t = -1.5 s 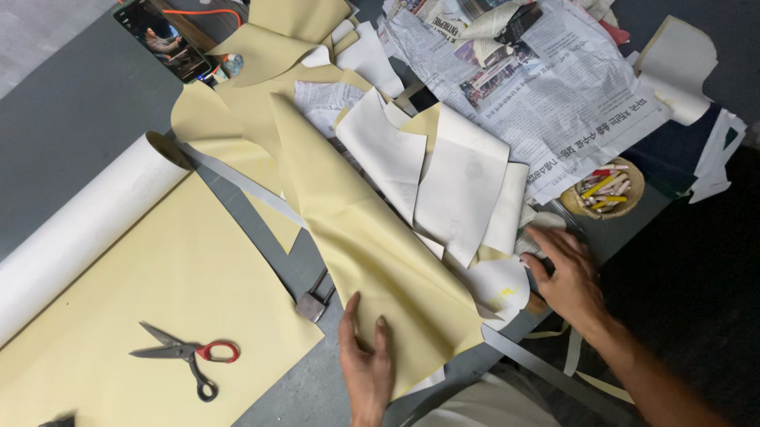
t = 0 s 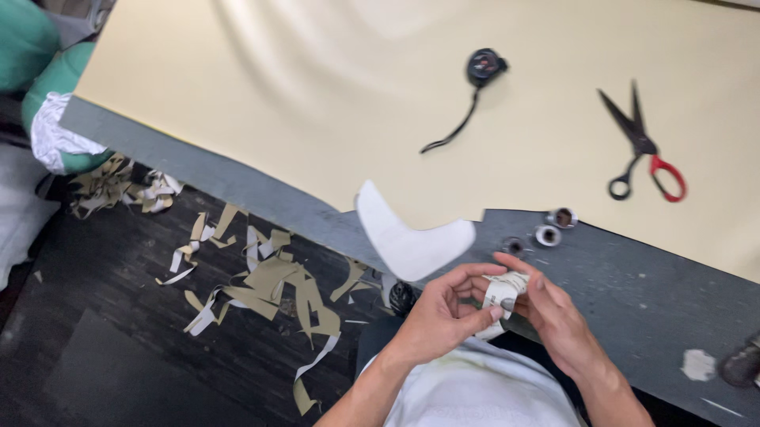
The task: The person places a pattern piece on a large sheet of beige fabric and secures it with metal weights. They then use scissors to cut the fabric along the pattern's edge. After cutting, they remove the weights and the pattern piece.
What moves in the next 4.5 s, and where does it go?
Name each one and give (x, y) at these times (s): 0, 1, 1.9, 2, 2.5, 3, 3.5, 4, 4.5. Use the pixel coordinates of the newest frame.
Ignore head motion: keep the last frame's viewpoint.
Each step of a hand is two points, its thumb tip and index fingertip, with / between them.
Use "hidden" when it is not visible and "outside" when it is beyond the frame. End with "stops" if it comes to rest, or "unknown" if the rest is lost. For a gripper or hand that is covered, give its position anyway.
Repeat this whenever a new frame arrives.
long newspaper pattern strip: (502, 294) (293, 183) (279, 133) (276, 136) (292, 140) (311, 113) (322, 134) (338, 156) (359, 141)
left hand: (499, 314)/(504, 273) (283, 169)/(298, 150) (261, 92)/(249, 64) (255, 88)/(239, 60) (267, 159)/(280, 92) (263, 147)/(290, 129) (277, 150)/(279, 150) (277, 147)/(290, 152) (282, 115)/(284, 118)
right hand: (538, 272)/(500, 262) (364, 172)/(371, 150) (291, 188)/(294, 194) (301, 189)/(301, 196) (300, 180)/(301, 171) (359, 81)/(357, 79) (330, 142)/(358, 117) (442, 155)/(437, 160) (451, 158)/(459, 161)

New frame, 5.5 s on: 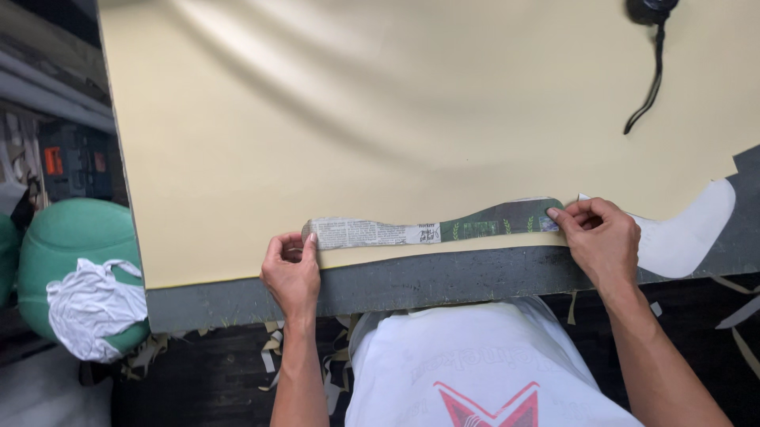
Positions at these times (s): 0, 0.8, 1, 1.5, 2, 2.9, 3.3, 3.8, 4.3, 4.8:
long newspaper pattern strip: (436, 231) (417, 224) (417, 223) (409, 234) (405, 231) (408, 236) (407, 231) (416, 229) (419, 229) (426, 230)
white boomerang-shaped fabric piece: (677, 243) (677, 243) (677, 243) (677, 243) (677, 243) (685, 241) outside outside stops
shiny metal socket weight: outside outside outside outside outside outside outside outside (574, 219) (562, 222)
left hand: (310, 234)/(303, 238) (293, 229)/(283, 232) (294, 228)/(276, 225) (513, 259)/(516, 229) (515, 259)/(521, 224) (516, 261)/(527, 227) (518, 257)/(527, 223) (528, 258)/(537, 223) (530, 259)/(539, 224) (538, 259)/(547, 227)
right hand: (552, 213)/(563, 215) (530, 210)/(554, 217) (530, 210)/(555, 217) (520, 214)/(545, 221) outside (665, 226)/(670, 220) outside outside (560, 235)/(556, 204) (559, 232)/(540, 205)

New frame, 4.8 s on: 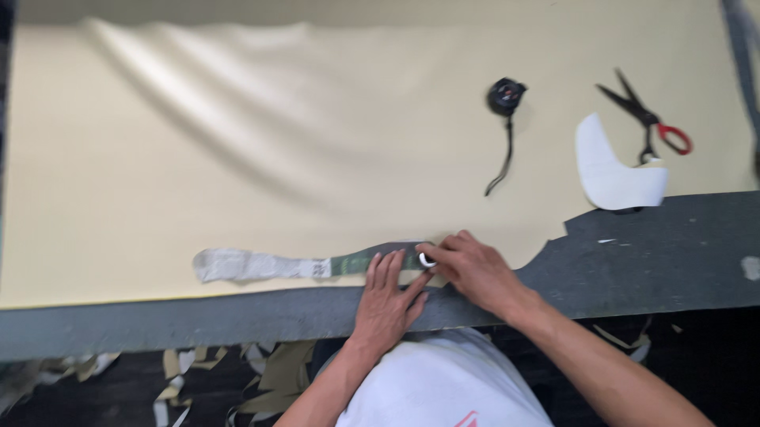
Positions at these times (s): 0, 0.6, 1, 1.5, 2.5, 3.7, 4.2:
long newspaper pattern strip: (324, 268) (331, 266) (329, 254) (332, 260) (341, 261) (365, 258) (382, 258)
white boomerang-shaped fabric piece: (610, 180) (610, 180) (610, 180) (610, 180) (640, 172) hidden hidden
shiny metal socket weight: (427, 256) (433, 255) (444, 254) stops
dark metal socket weight: hidden (463, 263) (482, 254) (386, 247) (345, 245) stops
left hand: (424, 296)/(429, 267) (429, 295)/(436, 266) (371, 285)/(363, 256) (297, 276)/(290, 254) (260, 260)/(233, 246) (260, 257)/(246, 244) (242, 261)/(231, 250)
right hand: (437, 270)/(421, 246) (443, 266)/(441, 245) (477, 244)/(475, 235) (395, 260)/(379, 233) (643, 190)/(670, 172) unknown

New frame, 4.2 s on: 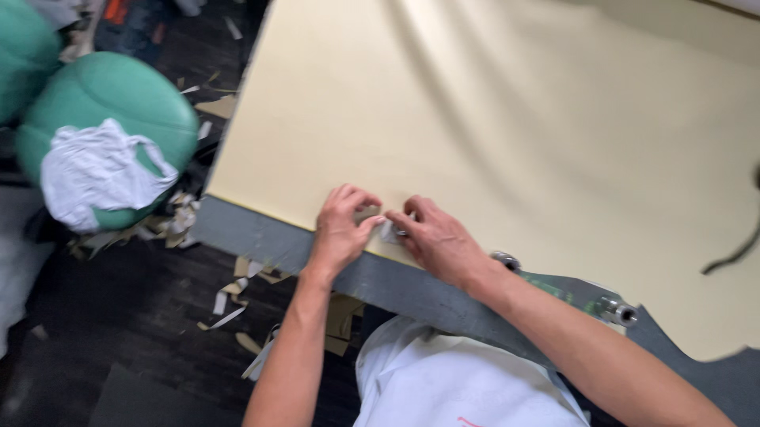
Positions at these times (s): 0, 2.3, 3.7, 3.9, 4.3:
long newspaper pattern strip: (528, 279) (503, 232) stops
shiny metal socket weight: (619, 312) (625, 287) (607, 287) (605, 285) (612, 284)
shiny metal socket weight: (401, 228) (490, 202) stops
left hand: (383, 218)/(378, 203) (572, 293)/(598, 282) (577, 300)/(597, 287) stops

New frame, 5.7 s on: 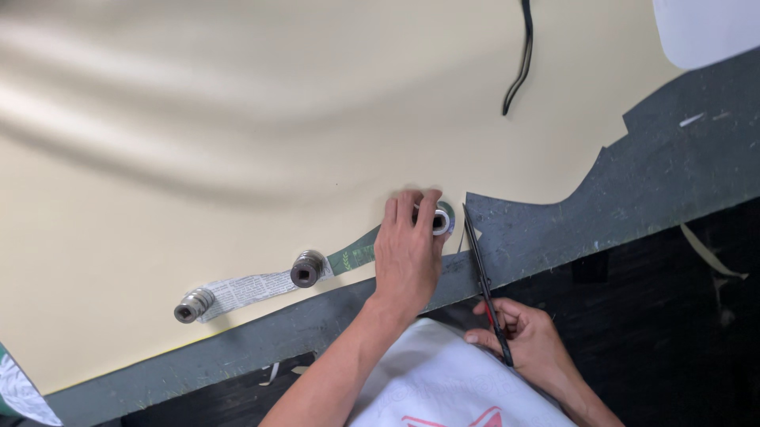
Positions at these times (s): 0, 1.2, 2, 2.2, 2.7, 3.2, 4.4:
shiny metal socket weight: (438, 221) (447, 242) (467, 230) (470, 229) (474, 226) (471, 226) (459, 222)
red and black scissors: (483, 281) (538, 248) (558, 188) (554, 178) (543, 158) (531, 149) (574, 215)
left hand: (441, 237)/(439, 192) (458, 250)/(431, 220) (479, 235)/(450, 210) (481, 233)/(451, 207) (487, 235)/(456, 205) (488, 232)/(457, 206) (480, 242)/(493, 236)
right hand: (468, 337)/(475, 319) (554, 302)/(556, 275) (592, 235)/(586, 210) (591, 224)/(578, 198) (597, 194)/(589, 167) (591, 182)/(573, 157) (645, 252)/(617, 228)

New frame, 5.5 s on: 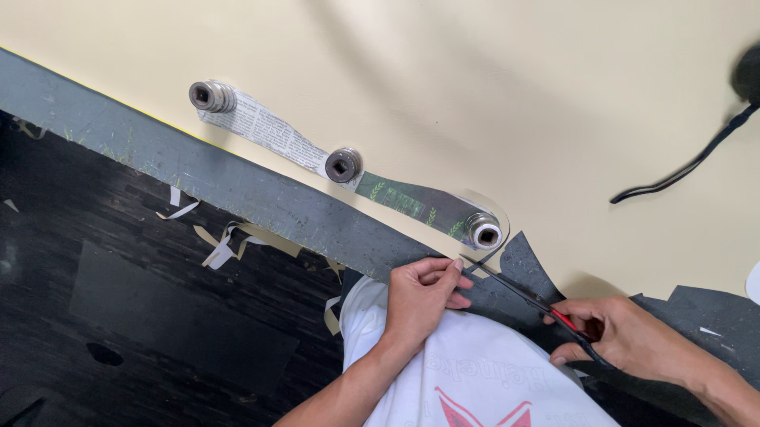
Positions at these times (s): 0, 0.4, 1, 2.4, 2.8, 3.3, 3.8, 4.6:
red and black scissors: (531, 300) (530, 299) (524, 294) (493, 277) (482, 272) (475, 270) (463, 264) (441, 253)
left hand: (459, 264)/(464, 265) (461, 266)/(466, 268) (465, 271)/(470, 274) (473, 277)/(479, 279) (475, 279)/(480, 282) (478, 283)/(483, 287) (482, 289)/(488, 292) (494, 298)/(494, 295)
right hand: (545, 361)/(546, 329) (545, 361)/(547, 326) (538, 357)/(540, 318) (508, 343)/(527, 318) (499, 340)/(530, 315) (485, 337)/(514, 313) (468, 332)/(497, 305) (449, 316)/(471, 296)

